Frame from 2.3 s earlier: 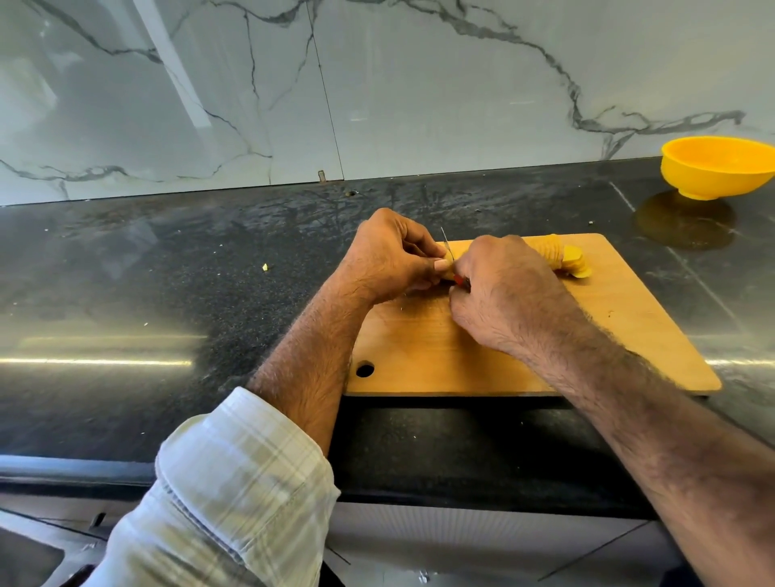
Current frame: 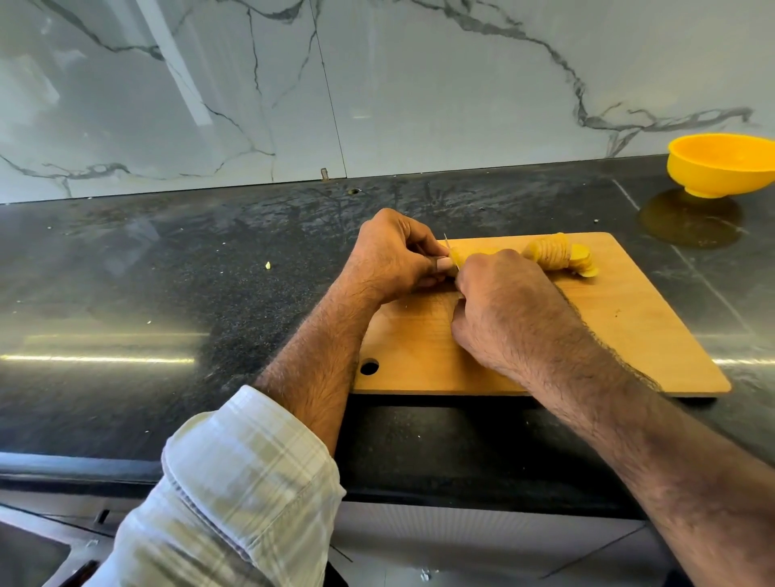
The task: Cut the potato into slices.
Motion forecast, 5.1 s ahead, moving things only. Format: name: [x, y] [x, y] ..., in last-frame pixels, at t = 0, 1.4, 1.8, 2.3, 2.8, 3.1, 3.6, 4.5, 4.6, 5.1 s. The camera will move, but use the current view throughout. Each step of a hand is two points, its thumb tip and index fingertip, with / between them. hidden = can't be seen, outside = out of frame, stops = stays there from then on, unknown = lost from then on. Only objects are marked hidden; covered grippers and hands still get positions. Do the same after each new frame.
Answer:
red-handled knife: [454, 260] [464, 276] [453, 277] [443, 267] [436, 263] [430, 259] [431, 270] [456, 282] [457, 279] [455, 286]
potato piece: [447, 263] [433, 263] [437, 264] [433, 266] stops
left hand: [443, 265]/[442, 260] [429, 261]/[430, 253] [431, 263]/[431, 256] [432, 266]/[428, 257] [428, 266]/[423, 258] [425, 269]/[421, 261] [426, 267]/[421, 261] [428, 263]/[425, 259] [432, 260]/[425, 256] [439, 270]/[425, 258]
right hand: [461, 298]/[469, 286] [457, 290]/[465, 289] [444, 291]/[452, 290] [450, 298]/[465, 300] [437, 303]/[443, 288] [437, 295]/[443, 285] [429, 306]/[441, 280] [451, 297]/[463, 301] [452, 292]/[462, 296] [450, 299]/[460, 293]

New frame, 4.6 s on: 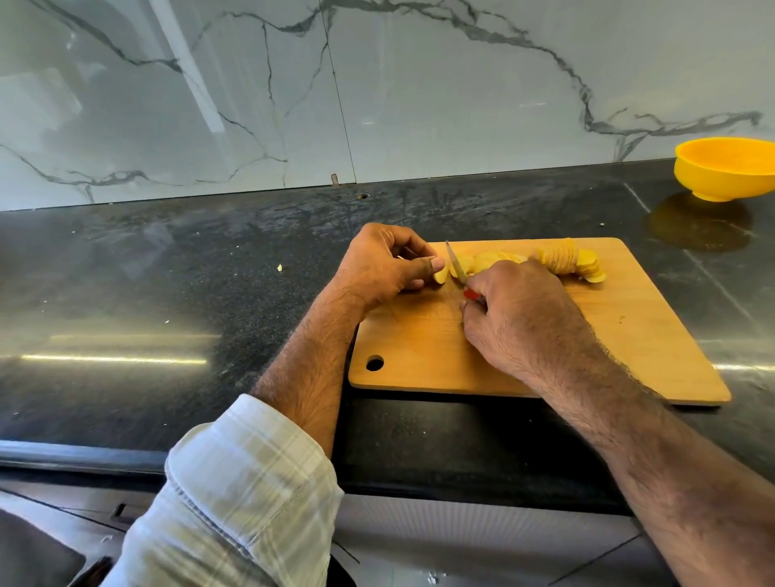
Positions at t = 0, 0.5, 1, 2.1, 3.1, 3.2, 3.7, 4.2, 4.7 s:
red-handled knife: [463, 281] [461, 288] [448, 291] [453, 276] [454, 283] [454, 283] [452, 283] [452, 282] [448, 274]
right hand: [457, 294]/[468, 298] [455, 300]/[465, 295] [442, 305]/[446, 289] [445, 283]/[450, 280] [449, 291]/[459, 307] [448, 290]/[458, 306] [447, 289]/[452, 295] [447, 288]/[453, 302] [441, 282]/[447, 288]

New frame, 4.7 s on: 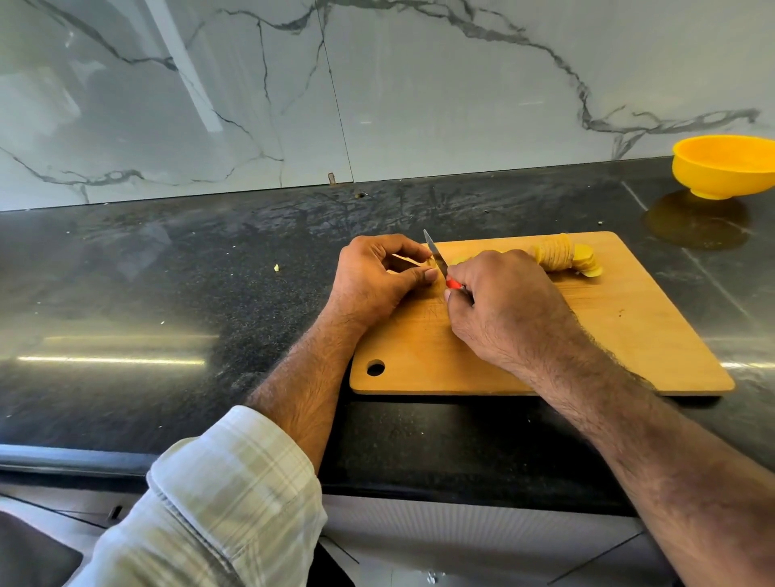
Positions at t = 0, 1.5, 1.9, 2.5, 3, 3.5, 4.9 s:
red-handled knife: [446, 274] [455, 287] [471, 266] [471, 296] [496, 290] [491, 291] [471, 292]
potato piece: [434, 266] [427, 266] [423, 270] [427, 286] [427, 287] [453, 284] [459, 287]
bunch of potato slices: [483, 261] [483, 261] [483, 261] [496, 264] [512, 259] [523, 257] [523, 257]
small potato slice: hidden hidden hidden [449, 255] [473, 249] [486, 249] [486, 249]
left hand: [434, 270]/[427, 256] [422, 272]/[417, 248] [423, 261]/[418, 255] [428, 288]/[425, 279] [429, 287]/[423, 276] [449, 285]/[450, 279] [448, 286]/[452, 281]
right hand: [439, 282]/[445, 287] [456, 296]/[468, 299] [472, 275]/[471, 275] [469, 300]/[469, 293] [501, 299]/[507, 307] [487, 299]/[489, 293] [464, 305]/[464, 300]

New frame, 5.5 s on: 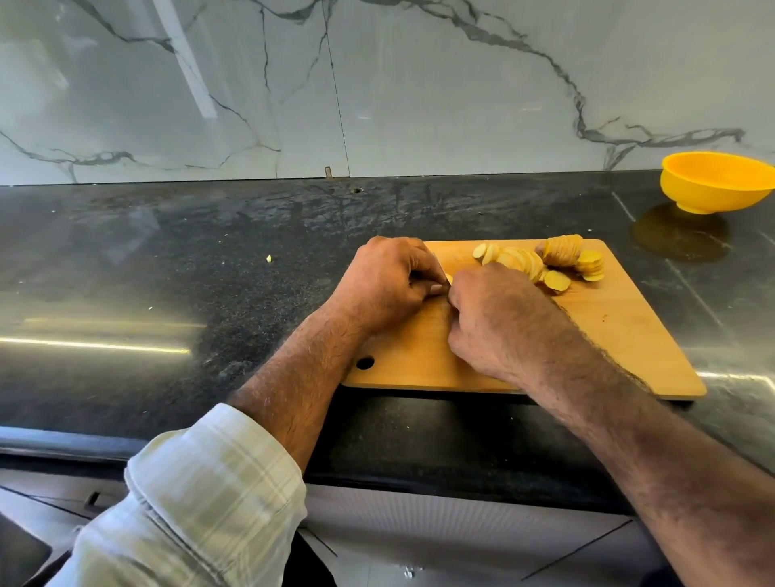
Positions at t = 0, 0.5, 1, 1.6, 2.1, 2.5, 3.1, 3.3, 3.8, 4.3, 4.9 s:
red-handled knife: [451, 288] [449, 296] [466, 281] [478, 301] [476, 297] [470, 294] [473, 291] [468, 295] [460, 291] [460, 293] [453, 285]
left hand: [433, 284]/[443, 281] [432, 285]/[437, 279] [433, 283]/[443, 270] [457, 288]/[449, 265] [457, 280]/[449, 280] [450, 277]/[448, 276] [452, 278]/[446, 272] [449, 277]/[449, 277] [446, 277]/[449, 279] [439, 277]/[442, 278] [431, 280]/[434, 279]
right hand: [442, 321]/[448, 297] [442, 311]/[445, 307] [464, 293]/[467, 294] [470, 308]/[472, 278] [464, 305]/[467, 285] [462, 301]/[465, 297] [463, 300]/[469, 294] [460, 302]/[464, 303] [454, 315]/[459, 294] [452, 303]/[460, 305] [447, 295]/[455, 294]

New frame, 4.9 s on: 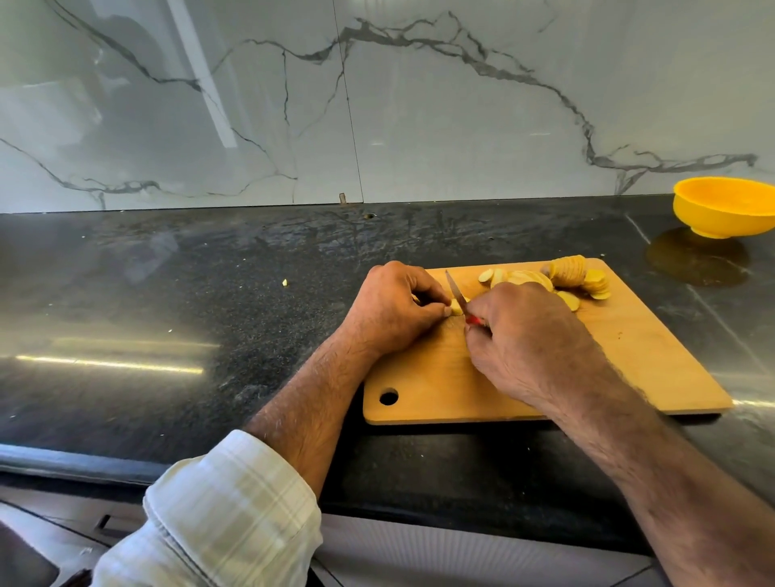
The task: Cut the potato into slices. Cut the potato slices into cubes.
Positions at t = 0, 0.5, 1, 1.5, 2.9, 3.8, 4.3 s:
red-handled knife: [466, 311] [455, 309] [480, 327] [459, 343] [510, 317] [499, 318] [491, 321]
potato piece: [454, 307] [453, 304] [446, 310] [416, 323] [401, 334] stops
small potato slice: [486, 276] [486, 276] [486, 276] [486, 276] [440, 289] [448, 302] [454, 301]
left hand: [444, 305]/[447, 304] [441, 307]/[446, 305] [415, 279]/[416, 281] [375, 221]/[404, 271] [443, 289]/[445, 284] [445, 292]/[448, 292] [454, 298]/[456, 291]
right hand: [460, 321]/[468, 320] [452, 335]/[457, 318] [478, 331]/[474, 312] [459, 348]/[449, 320] [502, 322]/[502, 299] [495, 328]/[499, 307] [485, 326]/[490, 293]

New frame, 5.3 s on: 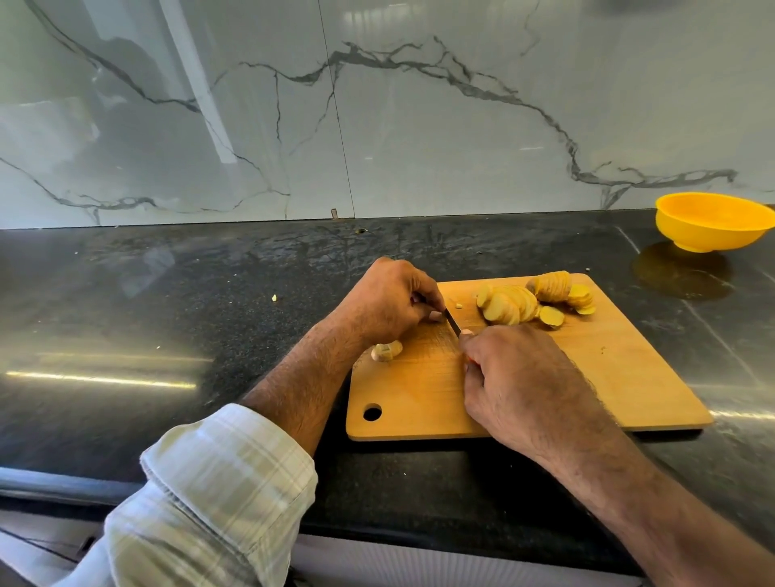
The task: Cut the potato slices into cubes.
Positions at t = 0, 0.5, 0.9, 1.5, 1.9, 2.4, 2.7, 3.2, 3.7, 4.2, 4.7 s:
red-handled knife: [459, 334] [457, 337] [455, 332] [455, 339] [447, 333] [478, 341] [470, 347] [464, 345] [456, 341] [446, 330] [443, 336]
small potato slice: [440, 315] [435, 314] [437, 314] [433, 312] [440, 313] [441, 315] [439, 315] [429, 318] [429, 319] [432, 319] [425, 320]
left hand: [435, 311]/[443, 307] [425, 306]/[440, 307] [431, 313]/[439, 308] [429, 307]/[434, 304] [430, 308]/[435, 305] [435, 312]/[447, 290] [438, 314]/[445, 301] [433, 317]/[426, 305] [432, 315]/[429, 310] [432, 314]/[435, 314] [427, 314]/[428, 311]
right hand: [452, 354]/[451, 341] [448, 351]/[450, 335] [450, 350]/[448, 330] [443, 343]/[446, 326] [448, 352]/[454, 352] [468, 351]/[471, 321] [460, 352]/[464, 332] [452, 350]/[454, 321] [446, 351]/[448, 317] [442, 350]/[441, 329] [436, 362]/[439, 343]

